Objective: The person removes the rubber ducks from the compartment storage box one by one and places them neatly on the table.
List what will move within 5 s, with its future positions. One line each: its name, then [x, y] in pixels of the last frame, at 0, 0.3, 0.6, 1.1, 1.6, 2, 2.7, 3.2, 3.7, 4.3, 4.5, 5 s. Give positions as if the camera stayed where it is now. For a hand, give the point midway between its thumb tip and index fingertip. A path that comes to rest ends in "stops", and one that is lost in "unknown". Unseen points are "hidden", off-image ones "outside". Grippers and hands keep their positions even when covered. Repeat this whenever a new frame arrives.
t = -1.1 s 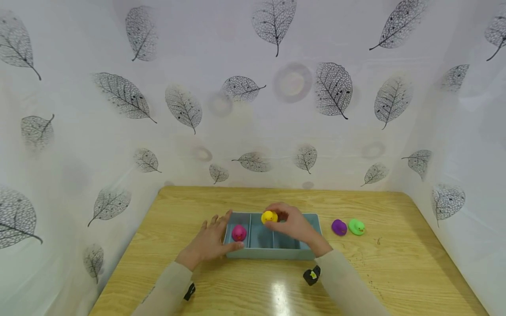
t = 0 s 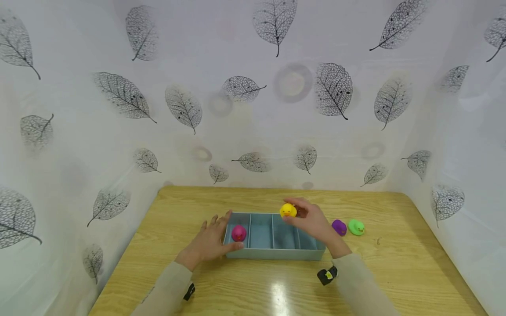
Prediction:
yellow rubber duck: [288, 211] [294, 211] [301, 211] [318, 211] [334, 211] [348, 211] [366, 214] [377, 217] [380, 221] [377, 225] [375, 227] [373, 228]
right hand: [284, 210] [290, 211] [296, 211] [315, 210] [332, 210] [345, 211] [365, 213] [376, 215] [380, 220] [377, 224] stops

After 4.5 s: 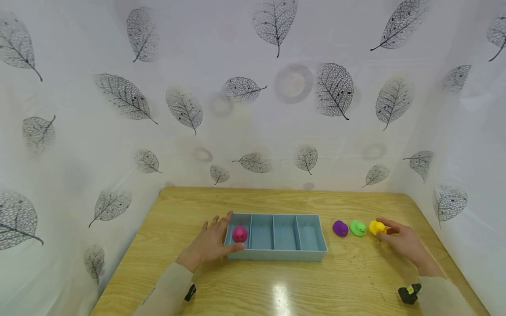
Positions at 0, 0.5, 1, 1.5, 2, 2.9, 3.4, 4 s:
right hand: [378, 227] [377, 228] [376, 228] [376, 228] [376, 228] [370, 214] [340, 210] [298, 216]

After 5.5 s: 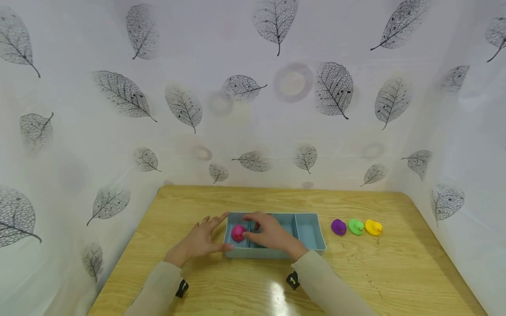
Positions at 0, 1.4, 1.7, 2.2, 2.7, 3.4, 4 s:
right hand: [242, 227] [235, 231] stops

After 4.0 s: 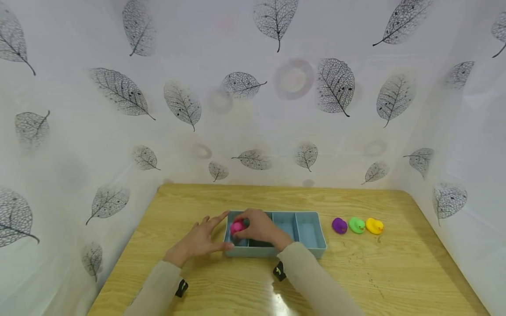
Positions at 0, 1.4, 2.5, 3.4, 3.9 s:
pink rubber duck: [237, 228] [252, 217] [278, 211] [307, 207] [322, 206]
right hand: [232, 232] [247, 220] [274, 211] [303, 207] [319, 205]

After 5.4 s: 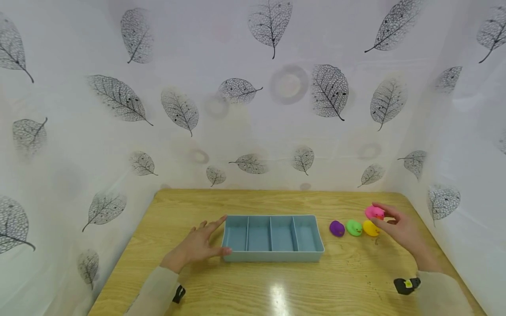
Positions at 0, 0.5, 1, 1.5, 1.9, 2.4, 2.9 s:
pink rubber duck: [375, 213] [386, 216] [390, 220] [388, 224] stops
right hand: [372, 212] [384, 216] [391, 217] [388, 222] stops

